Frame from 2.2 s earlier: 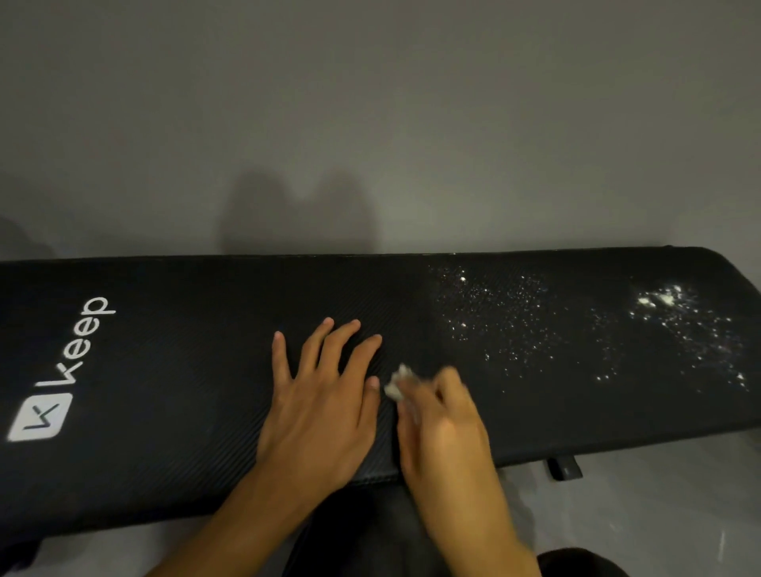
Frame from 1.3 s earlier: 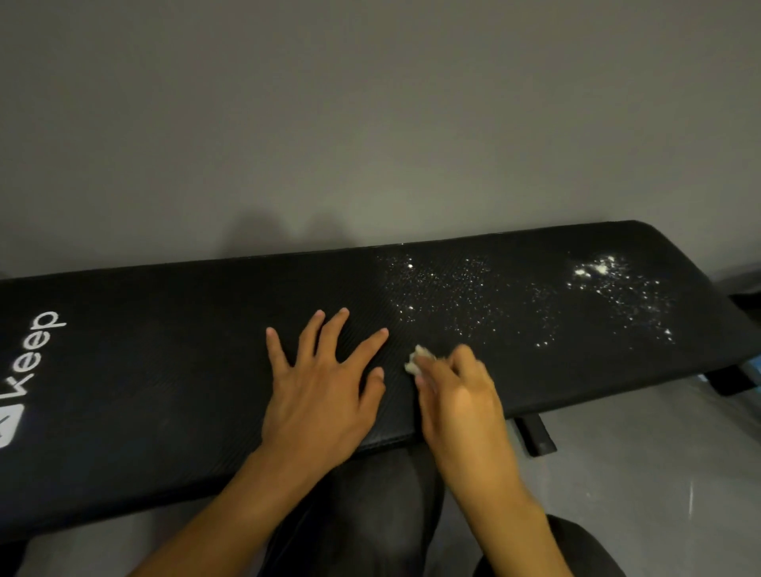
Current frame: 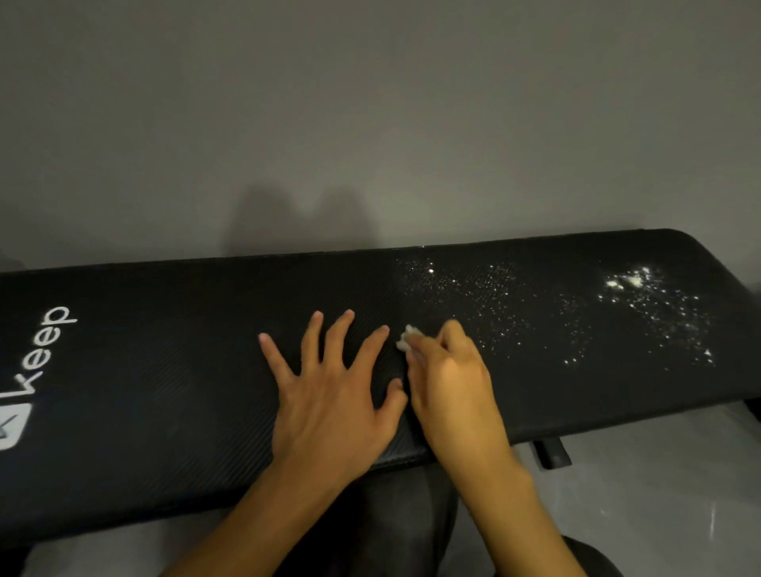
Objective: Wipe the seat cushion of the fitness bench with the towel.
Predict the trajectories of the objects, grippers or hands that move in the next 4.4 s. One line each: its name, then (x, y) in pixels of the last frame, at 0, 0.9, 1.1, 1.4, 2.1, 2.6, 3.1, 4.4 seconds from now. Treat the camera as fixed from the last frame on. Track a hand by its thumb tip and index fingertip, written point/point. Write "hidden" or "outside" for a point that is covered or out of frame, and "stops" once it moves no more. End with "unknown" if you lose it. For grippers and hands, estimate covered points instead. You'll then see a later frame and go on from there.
small crumpled white towel: (408, 339) (388, 291) (392, 262) (374, 306) (430, 359) (459, 362) (461, 373) (426, 303)
left hand: (398, 381)/(380, 330) (400, 380)/(377, 324) (398, 385)/(375, 334) (389, 379)/(355, 324) (380, 374)/(376, 332) (400, 376)/(412, 331) (436, 365)/(432, 316) (429, 365)/(409, 318)
right hand: (409, 348)/(408, 330) (394, 298)/(388, 284) (400, 264)/(400, 259) (381, 312)/(374, 295) (432, 373)/(432, 351) (461, 374)/(460, 351) (464, 382)/(459, 355) (431, 309)/(427, 297)

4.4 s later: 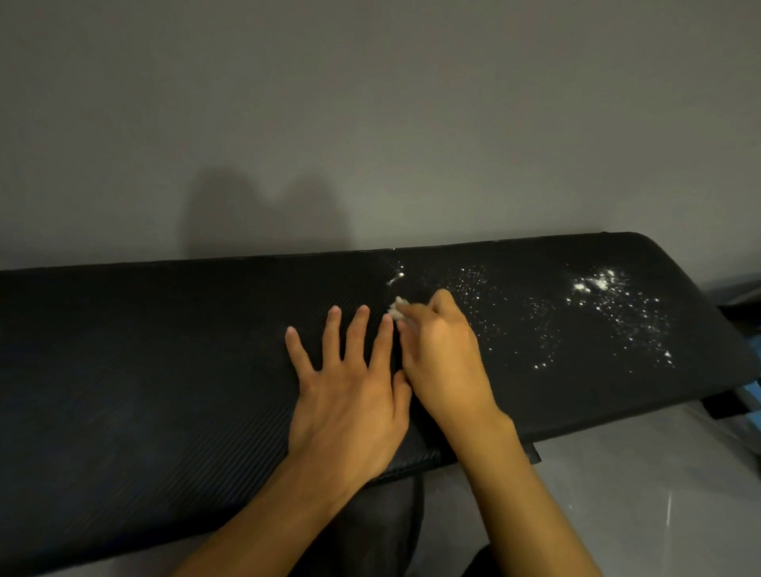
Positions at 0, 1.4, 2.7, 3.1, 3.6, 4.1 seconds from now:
small crumpled white towel: (396, 309) (395, 342) (470, 345) (467, 328) (448, 328) (447, 318)
left hand: (398, 376)/(379, 325) (391, 372)/(368, 323) (442, 368)/(456, 326) (445, 366)/(456, 325) (440, 372)/(435, 330) (439, 373)/(429, 336)
right hand: (401, 316)/(397, 303) (400, 351)/(393, 329) (473, 353)/(471, 338) (470, 332)/(469, 325) (452, 333)/(448, 314) (451, 323)/(446, 303)

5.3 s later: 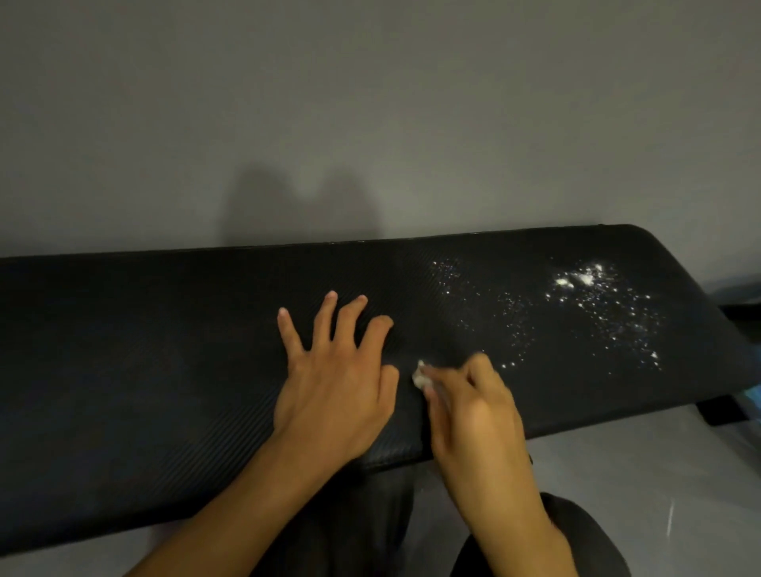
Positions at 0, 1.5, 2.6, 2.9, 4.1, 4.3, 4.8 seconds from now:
small crumpled white towel: (422, 377) (440, 330) (453, 356) (446, 304) (434, 298) (412, 243) (442, 334)
left hand: (386, 362)/(383, 322) (419, 348)/(428, 308) (415, 346)/(423, 312) (415, 348)/(423, 314) (411, 349)/(396, 321) (408, 347)/(394, 318) (417, 351)/(420, 314)
right hand: (424, 385)/(422, 363) (448, 335)/(448, 321) (455, 366)/(457, 344) (451, 303)/(455, 302) (435, 294)/(439, 293) (414, 237)/(422, 246) (444, 339)/(448, 328)

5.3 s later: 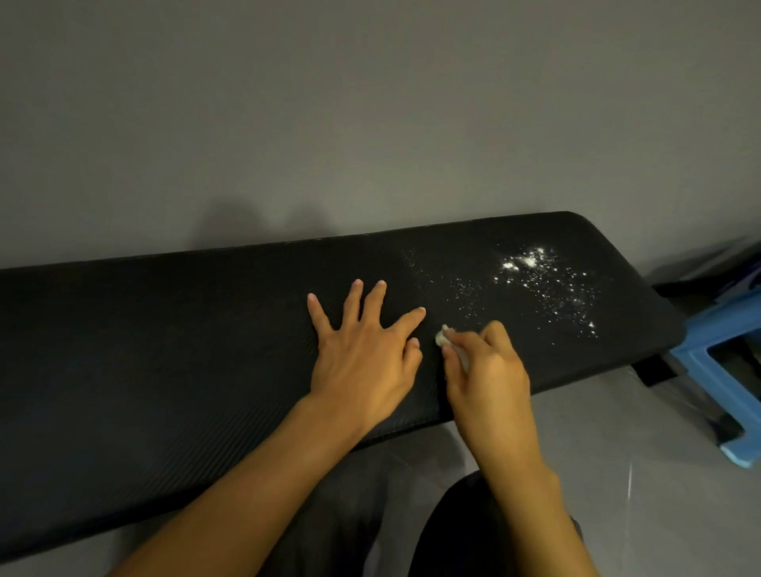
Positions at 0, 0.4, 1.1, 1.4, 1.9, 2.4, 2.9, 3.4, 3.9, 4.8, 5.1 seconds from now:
small crumpled white towel: (445, 339) (458, 342) (433, 305) (431, 322) (421, 296) (415, 301) (451, 365) (469, 321) (464, 313) (441, 299) (453, 309)
left hand: (414, 334)/(420, 296) (418, 336)/(421, 297) (419, 336)/(407, 285) (419, 335)/(406, 287) (406, 332)/(396, 295) (401, 335)/(398, 297) (405, 354)/(417, 331) (443, 326)/(448, 291) (442, 327)/(428, 288) (428, 318)/(421, 281) (432, 318)/(424, 283)
right hand: (448, 346)/(449, 329) (459, 348)/(460, 334) (437, 301)/(442, 303) (432, 327)/(433, 322) (424, 298)/(424, 290) (419, 302)/(421, 300) (452, 375)/(449, 356) (470, 323)/(472, 313) (467, 310)/(467, 302) (446, 300)/(444, 290) (457, 307)/(459, 302)

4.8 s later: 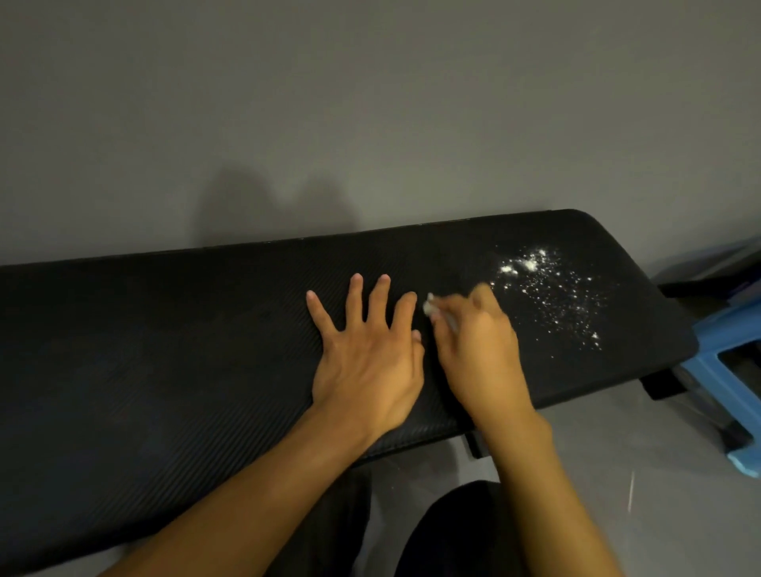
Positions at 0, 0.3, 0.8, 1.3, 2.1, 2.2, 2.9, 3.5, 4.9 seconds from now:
small crumpled white towel: (430, 307) (443, 318) (495, 320) (485, 292) (501, 303) (493, 285) (483, 274) (487, 284) (499, 258)
left hand: (415, 328)/(408, 286) (419, 329)/(413, 289) (454, 336)/(475, 297) (472, 316)/(482, 282) (470, 323)/(470, 300) (470, 324)/(466, 300) (476, 316)/(462, 291) (475, 314)/(465, 292) (486, 295)/(477, 260)
right hand: (435, 309)/(434, 296) (446, 316)/(450, 310) (501, 317)/(501, 310) (491, 289)/(493, 294) (501, 312)/(500, 297) (496, 285)/(494, 277) (484, 279)/(476, 260) (492, 286)/(486, 272) (505, 253)/(502, 253)

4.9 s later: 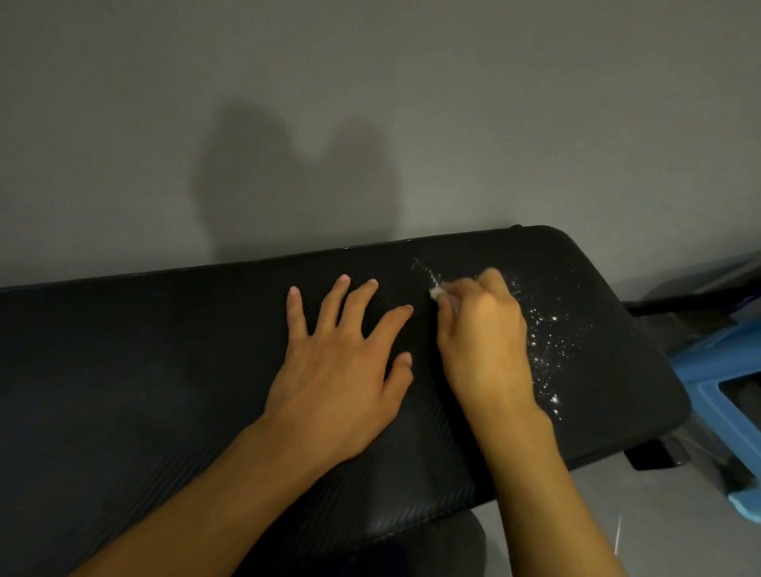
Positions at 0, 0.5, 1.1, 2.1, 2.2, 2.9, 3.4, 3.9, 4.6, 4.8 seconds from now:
small crumpled white towel: (439, 294) (428, 270) (411, 303) (469, 422) (462, 362) (444, 337) (461, 363) (486, 348) (454, 356) (444, 292)
left hand: (407, 351)/(407, 298) (405, 351)/(403, 303) (394, 340)/(403, 305) (425, 348)/(432, 303) (426, 351)/(429, 305) (427, 355)/(428, 307) (429, 355)/(426, 313) (427, 357)/(423, 318) stops
right hand: (443, 289)/(444, 287) (434, 260)/(435, 266) (416, 306)/(410, 299) (468, 417)/(465, 408) (465, 356)/(464, 351) (451, 338)/(444, 328) (462, 365)/(458, 353) (488, 344)/(485, 337) (455, 354)/(450, 340) (450, 283)/(449, 285)

